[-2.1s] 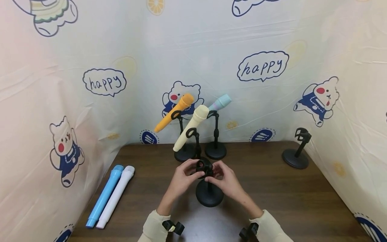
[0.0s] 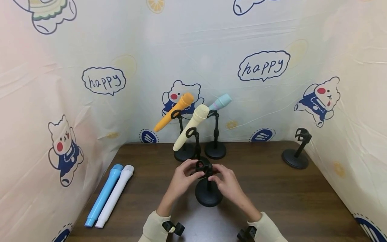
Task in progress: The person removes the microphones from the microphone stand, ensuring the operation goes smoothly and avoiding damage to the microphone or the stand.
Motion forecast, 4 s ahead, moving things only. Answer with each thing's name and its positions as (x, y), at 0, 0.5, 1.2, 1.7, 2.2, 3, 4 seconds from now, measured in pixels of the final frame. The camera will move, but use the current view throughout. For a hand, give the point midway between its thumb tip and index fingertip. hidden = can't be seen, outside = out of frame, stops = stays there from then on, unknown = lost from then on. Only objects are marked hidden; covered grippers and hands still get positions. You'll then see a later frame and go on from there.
black microphone stand: (208, 183) (208, 183) (208, 183) (210, 183) (218, 181) (235, 172) (257, 156)
left hand: (197, 168) (198, 169) (197, 168) (198, 169) (196, 168) (183, 151) (175, 132)
right hand: (202, 174) (202, 173) (202, 180) (203, 179) (212, 176) (230, 167) (254, 150)

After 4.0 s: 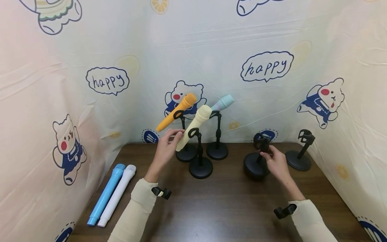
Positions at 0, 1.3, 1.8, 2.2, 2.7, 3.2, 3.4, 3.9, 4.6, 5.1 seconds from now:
black microphone stand: (260, 157) (276, 151) stops
cream microphone: (195, 126) (195, 125) (195, 125) (195, 126) (195, 125) (196, 126) (199, 127) (207, 131) (219, 138) (221, 140)
black microphone stand: (200, 153) (200, 153) (200, 153) (201, 153) (200, 154) (201, 155) (202, 157) (209, 163) (219, 169) (221, 172)
left hand: (178, 132) (185, 131) (186, 131) (186, 131) (190, 129) (191, 131) (192, 132) (200, 137) (213, 143) (215, 145)
right hand: (256, 151) (272, 146) (273, 145) (273, 146) (274, 146) (277, 149) (272, 150) (250, 156) (218, 165) (213, 167)

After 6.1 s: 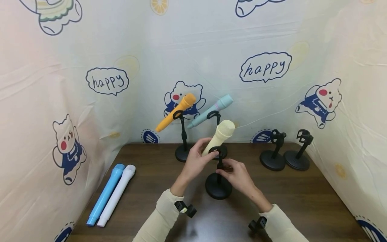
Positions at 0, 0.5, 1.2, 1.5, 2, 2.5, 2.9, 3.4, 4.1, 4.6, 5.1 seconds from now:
cream microphone: (217, 141) (212, 144) (209, 146) (210, 146) (210, 146) (210, 146) (210, 145) (209, 141) (209, 134) (208, 127) (198, 119)
left hand: (210, 146) (208, 148) (208, 151) (208, 150) (206, 143) (208, 139) (208, 138) (208, 134) (208, 126) (206, 116) (194, 107)

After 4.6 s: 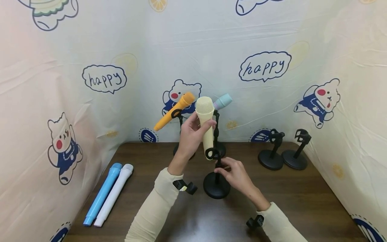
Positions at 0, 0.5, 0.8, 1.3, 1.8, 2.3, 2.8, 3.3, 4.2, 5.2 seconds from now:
cream microphone: (207, 126) (198, 118) (193, 116) (171, 120) (162, 132) (148, 140) (140, 154) (134, 166) (129, 183) (127, 193)
left hand: (205, 116) (193, 106) (187, 103) (167, 103) (160, 116) (148, 127) (140, 140) (136, 151) (130, 172) (128, 184)

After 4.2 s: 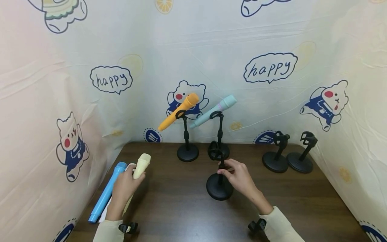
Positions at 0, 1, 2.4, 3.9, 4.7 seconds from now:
cream microphone: (134, 182) (131, 192) stops
left hand: (134, 171) (132, 183) (159, 164) (210, 148) (211, 148)

